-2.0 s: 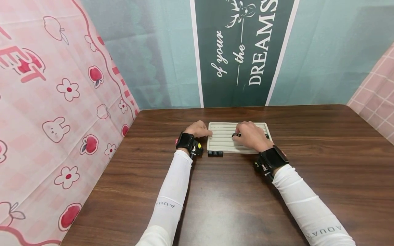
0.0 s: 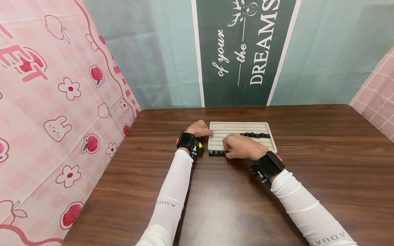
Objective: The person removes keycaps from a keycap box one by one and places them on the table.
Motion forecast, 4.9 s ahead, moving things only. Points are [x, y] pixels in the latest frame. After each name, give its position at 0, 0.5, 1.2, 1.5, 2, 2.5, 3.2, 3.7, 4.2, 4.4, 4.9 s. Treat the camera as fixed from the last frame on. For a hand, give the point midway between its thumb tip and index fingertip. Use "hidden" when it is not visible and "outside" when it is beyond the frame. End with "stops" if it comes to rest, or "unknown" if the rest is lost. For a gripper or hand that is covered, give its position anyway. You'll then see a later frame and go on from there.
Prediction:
right hand: [233, 155] [233, 155] [234, 154] [234, 154] [239, 137] [249, 133] [249, 135] stops

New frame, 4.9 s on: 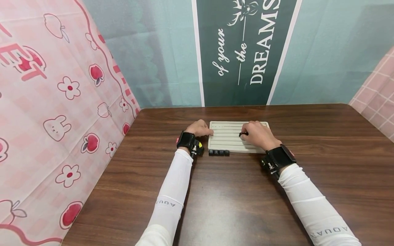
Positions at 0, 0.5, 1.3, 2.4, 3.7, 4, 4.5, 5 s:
black keycap: [241, 135] [241, 134] [234, 142] [231, 152] stops
right hand: [247, 136] [248, 136] [242, 143] [237, 153] [239, 153] [239, 153] [240, 153] [251, 137]

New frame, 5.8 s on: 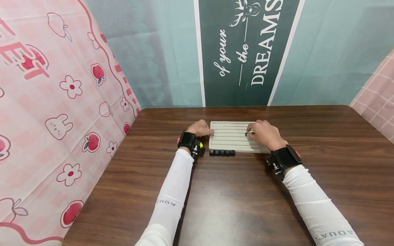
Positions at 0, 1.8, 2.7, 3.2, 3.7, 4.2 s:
black keycap: [247, 135] [247, 135] [244, 134] [238, 143] [237, 149] [237, 152]
right hand: [254, 133] [254, 138] [250, 137] [244, 144] [243, 149] [245, 152]

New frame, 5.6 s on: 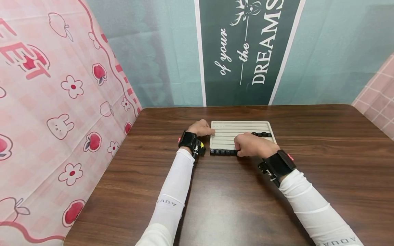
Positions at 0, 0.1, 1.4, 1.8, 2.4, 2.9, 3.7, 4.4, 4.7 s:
right hand: [245, 153] [244, 153] [249, 142] [258, 135] stops

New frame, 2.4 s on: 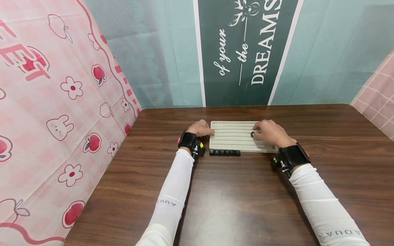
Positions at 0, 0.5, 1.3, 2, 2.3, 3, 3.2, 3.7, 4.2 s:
black keycap: [252, 135] [253, 134] [253, 134] [252, 133] [252, 132] [247, 138] [245, 142] [242, 148] [242, 152]
right hand: [259, 132] [258, 136] [258, 135] [259, 134] [258, 134] [253, 139] [251, 143] [249, 149] [251, 151]

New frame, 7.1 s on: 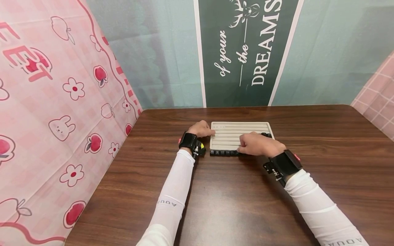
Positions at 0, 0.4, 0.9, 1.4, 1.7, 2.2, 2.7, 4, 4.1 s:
black keycap: [258, 135] [258, 135] [258, 135] [258, 135] [258, 136] [258, 135] [258, 135] [249, 139] [248, 140]
right hand: [247, 150] [249, 145] [259, 135] [264, 131] [264, 133] [265, 136] [264, 137] [255, 141] [255, 142]

